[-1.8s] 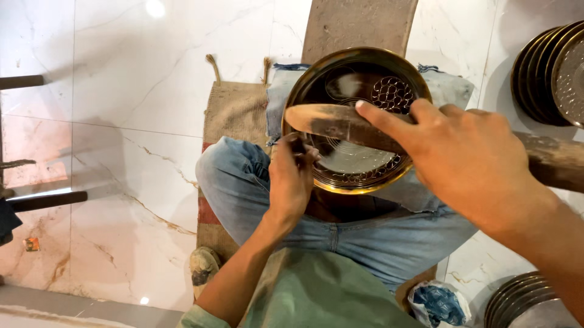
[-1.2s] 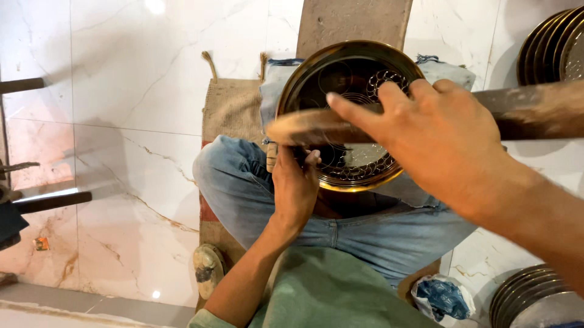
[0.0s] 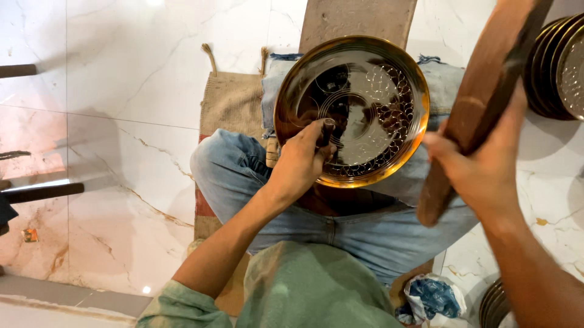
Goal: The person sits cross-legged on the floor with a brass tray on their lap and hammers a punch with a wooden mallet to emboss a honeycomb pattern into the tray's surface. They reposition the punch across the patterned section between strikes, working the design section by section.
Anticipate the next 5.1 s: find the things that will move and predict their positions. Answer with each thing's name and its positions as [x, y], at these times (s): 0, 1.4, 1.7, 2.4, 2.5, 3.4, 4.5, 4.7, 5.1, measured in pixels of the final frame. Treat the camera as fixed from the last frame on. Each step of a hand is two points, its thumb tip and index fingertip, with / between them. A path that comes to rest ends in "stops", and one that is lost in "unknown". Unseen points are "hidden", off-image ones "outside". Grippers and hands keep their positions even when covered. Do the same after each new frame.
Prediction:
wooden mallet: [484, 91] [419, 152] [428, 159] [455, 171] [478, 188] [505, 164] [476, 201] [474, 232] [433, 240]
metal punch: [326, 133] [311, 182] [315, 172] [383, 162] [391, 170] [346, 163] [397, 171] [398, 190] [397, 183]
left hand: [331, 149]/[328, 126] [320, 172]/[312, 164] [328, 168]/[320, 162] [377, 175]/[383, 162] [382, 178]/[393, 166] [361, 170]/[351, 155] [387, 183]/[402, 166] [385, 196]/[408, 191] [384, 192]/[403, 185]
right hand: [427, 144]/[477, 88] [367, 164]/[318, 138] [390, 160]/[340, 129] [460, 206]/[477, 158] [450, 212]/[496, 179] [441, 176]/[490, 161] [444, 224]/[477, 190] [424, 235]/[462, 223] [399, 247]/[444, 234]

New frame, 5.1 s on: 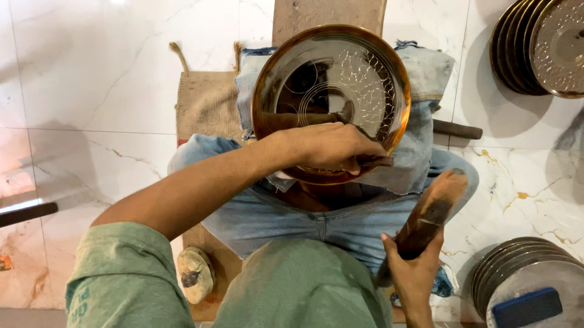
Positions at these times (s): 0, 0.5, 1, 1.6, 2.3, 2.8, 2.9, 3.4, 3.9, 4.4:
wooden mallet: [424, 223] [444, 218] [432, 176] [427, 128] [439, 177] [427, 208] [453, 213] [423, 158] [402, 103] [421, 122]
metal punch: [374, 161] [370, 165] [332, 122] [310, 138] [369, 149] [372, 152] [370, 153] [338, 127] [299, 133] [331, 121]
left hand: [359, 175]/[381, 163] [355, 175]/[380, 165] [343, 135]/[342, 112] [328, 144]/[317, 135] [359, 161]/[381, 146] [354, 162]/[383, 146] [353, 164]/[381, 149] [333, 134]/[343, 117] [321, 136]/[303, 125] [339, 139]/[339, 118]
right hand: [386, 237]/[436, 216] [395, 224]/[440, 207] [413, 206]/[448, 155] [412, 136]/[403, 72] [416, 197]/[454, 166] [392, 221]/[447, 200] [399, 215]/[455, 199] [421, 186]/[445, 132] [393, 141]/[413, 67] [447, 161]/[419, 103]

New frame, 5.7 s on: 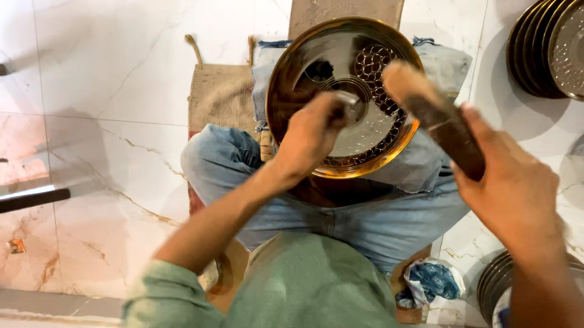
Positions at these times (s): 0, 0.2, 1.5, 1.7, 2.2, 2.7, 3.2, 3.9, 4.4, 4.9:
wooden mallet: [452, 135] [443, 128] [459, 158] [455, 147] [455, 102] [460, 135] [453, 148] [456, 83] [460, 135] [448, 189]
metal punch: [341, 107] [320, 117] [381, 121] [365, 112] [328, 108] [349, 110] [344, 108] [342, 103] [336, 110] [275, 113]
left hand: [351, 120]/[347, 95] [340, 121]/[324, 108] [367, 134]/[394, 113] [362, 129]/[379, 102] [341, 123]/[332, 99] [352, 118]/[350, 95] [350, 118]/[350, 94] [349, 122]/[344, 101] [346, 118]/[341, 99] [295, 103]/[284, 99]
right hand: [454, 165]/[467, 107] [452, 145]/[437, 85] [444, 182]/[478, 144] [462, 169]/[467, 123] [479, 143]/[466, 68] [482, 147]/[450, 91] [460, 177]/[449, 107] [445, 126]/[486, 35] [464, 139]/[422, 83] [410, 197]/[464, 170]

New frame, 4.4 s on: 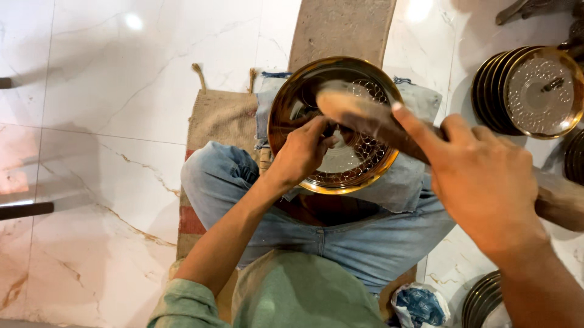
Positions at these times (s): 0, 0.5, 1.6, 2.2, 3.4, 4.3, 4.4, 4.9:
wooden mallet: [429, 150] [423, 204] [490, 178] [368, 124] [406, 223] [468, 223] [448, 217] [439, 135]
metal punch: [328, 130] [276, 129] [357, 145] [311, 148] hidden [372, 161] [373, 162] [346, 138]
left hand: [336, 137]/[332, 121] [294, 122]/[284, 118] [349, 162]/[363, 137] [327, 153]/[316, 146] [351, 283]/[365, 256] [359, 169]/[386, 158] [357, 170]/[385, 160] [347, 152]/[354, 130]
right hand: [432, 154]/[398, 108] [391, 211]/[435, 188] [440, 188]/[496, 170] [404, 156]/[364, 96] [385, 233]/[418, 213] [416, 220]/[466, 208] [413, 216]/[460, 202] [428, 169]/[442, 120]

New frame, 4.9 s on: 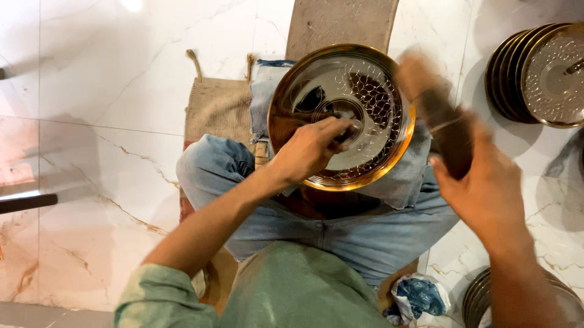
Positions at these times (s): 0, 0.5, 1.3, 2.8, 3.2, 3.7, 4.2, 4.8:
wooden mallet: [447, 132] [443, 146] [388, 129] [427, 174] [415, 121] [426, 151] [416, 129] [455, 153]
metal punch: [346, 133] [313, 144] [318, 145] [357, 147] [326, 141] [305, 155] [309, 152] [361, 147]
left hand: [346, 148]/[354, 125] [324, 145]/[314, 140] [332, 143]/[323, 136] [349, 164]/[366, 141] [330, 152]/[331, 131] [321, 154]/[308, 147] [325, 151]/[312, 146] [355, 162]/[365, 141]
right hand: [434, 168]/[451, 116] [419, 139]/[360, 91] [418, 140]/[363, 95] [414, 200]/[449, 160] [421, 169]/[417, 110] [416, 148]/[356, 106] [412, 140]/[362, 98] [435, 188]/[462, 141]

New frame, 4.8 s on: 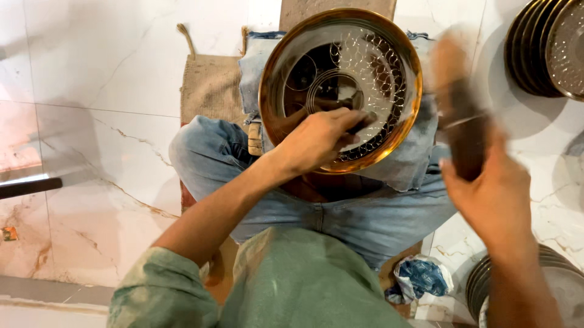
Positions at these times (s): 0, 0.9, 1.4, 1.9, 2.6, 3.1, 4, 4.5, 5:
wooden mallet: [464, 128] [429, 191] [472, 162] [410, 96] [404, 91] [418, 97] [415, 192] [463, 185] [482, 164]
metal punch: [360, 123] [365, 119] [366, 126] [318, 110] [301, 124] [316, 119] [371, 142] [294, 82] [375, 104]
left hand: [354, 139]/[365, 117] [351, 137]/[379, 111] [348, 139]/[375, 118] [324, 122]/[315, 104] [322, 122]/[307, 119] [331, 122]/[320, 116] [362, 145]/[387, 135] [321, 91]/[311, 69] [364, 123]/[389, 96]
right hand: [441, 166]/[472, 113] [399, 205]/[452, 181] [417, 182]/[465, 148] [430, 128]/[399, 64] [422, 97]/[365, 52] [417, 113]/[359, 46] [402, 207]/[445, 184] [418, 192]/[459, 184] [431, 186]/[507, 158]

